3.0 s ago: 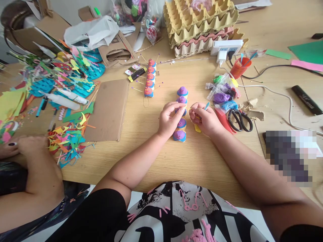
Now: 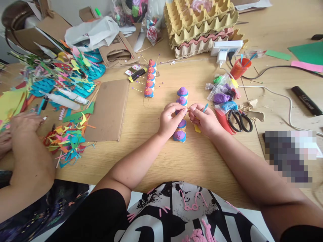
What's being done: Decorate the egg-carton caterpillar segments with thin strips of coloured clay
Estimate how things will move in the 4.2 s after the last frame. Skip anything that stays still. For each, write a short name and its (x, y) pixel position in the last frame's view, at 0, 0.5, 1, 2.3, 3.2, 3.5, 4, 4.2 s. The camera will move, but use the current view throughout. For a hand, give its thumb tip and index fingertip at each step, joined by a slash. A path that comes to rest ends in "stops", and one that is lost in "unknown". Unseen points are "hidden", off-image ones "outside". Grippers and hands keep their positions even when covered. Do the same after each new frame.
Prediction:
blue clay sculpting tool: (205, 108) (209, 107) (206, 107) (205, 108) (203, 109) (200, 111) (199, 112) (201, 111)
right hand: (190, 105)/(191, 113) (197, 99)/(193, 115) (190, 104)/(191, 112) (189, 106)/(190, 112) (187, 110)/(190, 115) (185, 113)/(188, 118) (183, 115)/(187, 120) (185, 112)/(187, 116)

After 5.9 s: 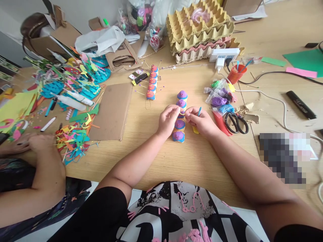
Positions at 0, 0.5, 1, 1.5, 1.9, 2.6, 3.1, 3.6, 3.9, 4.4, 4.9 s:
thin yellow clay strip: (182, 113) (178, 116) (177, 119) (179, 129) (180, 130) (178, 134) (178, 134) (177, 131) stops
blue clay sculpting tool: (199, 112) (193, 119) (196, 118) (195, 130) (196, 130) (190, 135) (190, 134) (194, 133) (194, 132) (193, 134) (195, 131)
left hand: (180, 106)/(182, 111) (175, 109)/(174, 109) (170, 120)/(171, 122) (176, 123)/(175, 127) (177, 125)/(177, 129) (177, 129)/(175, 134) (176, 129)/(175, 134) (175, 125)/(173, 129) (176, 127)/(174, 131) (178, 128)/(176, 132) (174, 129)/(176, 128)
right hand: (184, 113)/(186, 116) (180, 119)/(182, 121) (179, 118)/(184, 120) (179, 130)/(184, 130) (180, 131)/(183, 132) (177, 134)/(183, 138) (178, 134)/(182, 136) (178, 135)/(181, 134) (179, 133)/(182, 134) (177, 137)/(177, 131) (179, 131)/(179, 128)

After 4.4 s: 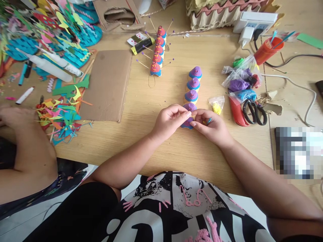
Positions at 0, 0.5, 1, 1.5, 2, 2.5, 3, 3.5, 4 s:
blue clay sculpting tool: (209, 121) (212, 117) (212, 117) (212, 119) (218, 117) (217, 117) (217, 117) (212, 120) (211, 124)
left hand: (193, 112)/(188, 117) (184, 114)/(187, 113) (187, 112)/(186, 114) (192, 119)/(190, 119) (193, 114)/(190, 113) (193, 114)/(190, 116) (191, 113)/(191, 114) (188, 115)/(188, 118) (187, 117)/(186, 120)
right hand: (189, 123)/(189, 116) (193, 116)/(190, 113) (194, 115)/(190, 113) (194, 116)/(193, 119) (198, 114)/(198, 116) (198, 115)/(198, 117) (198, 114)/(198, 117) (193, 117)/(191, 118) (191, 120)/(189, 120)

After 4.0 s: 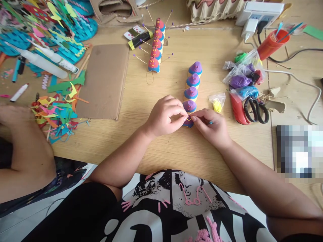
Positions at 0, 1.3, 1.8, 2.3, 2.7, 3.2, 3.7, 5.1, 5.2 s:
thin yellow clay strip: (189, 120) (194, 116) (197, 117) (195, 114) (195, 116) (197, 116) stops
blue clay sculpting tool: (211, 122) (222, 119) (218, 123) (224, 121) (223, 121) (221, 120) (226, 120) (219, 119) (219, 118)
left hand: (187, 115)/(185, 118) (194, 118)/(195, 115) (194, 115)/(193, 116) (195, 119)/(196, 112) (197, 119)/(195, 115) (196, 117)/(194, 117) (193, 111)/(193, 112) (196, 116)/(195, 115) (195, 114)/(193, 115)
right hand: (190, 118)/(188, 118) (199, 114)/(198, 118) (191, 121)/(191, 112) (197, 115)/(196, 115) (197, 116)/(196, 117) (194, 120)/(193, 110) (202, 112)/(202, 124) (201, 114)/(197, 125) (205, 112)/(195, 119)

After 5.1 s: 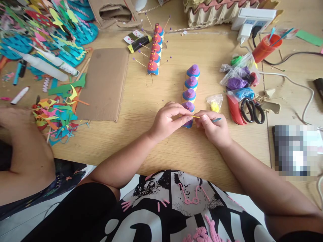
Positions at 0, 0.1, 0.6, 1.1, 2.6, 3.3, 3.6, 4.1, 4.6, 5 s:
thin yellow clay strip: (196, 116) (195, 116) (193, 113) (192, 114) (188, 118) stops
blue clay sculpting tool: (216, 120) (216, 119) (216, 117) (215, 117) (211, 119) (208, 121) (208, 119) (211, 118) (208, 119) (207, 119)
left hand: (194, 117)/(193, 116) (192, 115)/(191, 116) (191, 112)/(189, 114) (190, 111)/(188, 112) (186, 113)/(187, 116) (187, 116)/(187, 119) (186, 116)/(188, 113) (187, 112)/(185, 115) (188, 110)/(184, 113) (187, 115)/(185, 116)
right hand: (199, 115)/(195, 126) (202, 113)/(193, 120) (195, 115)/(196, 116) (193, 116)/(195, 117) (188, 118)/(190, 120) (185, 122)/(189, 121) (187, 118)/(190, 117) (193, 114)/(193, 117) (189, 117)/(191, 120) (188, 117)/(192, 121)

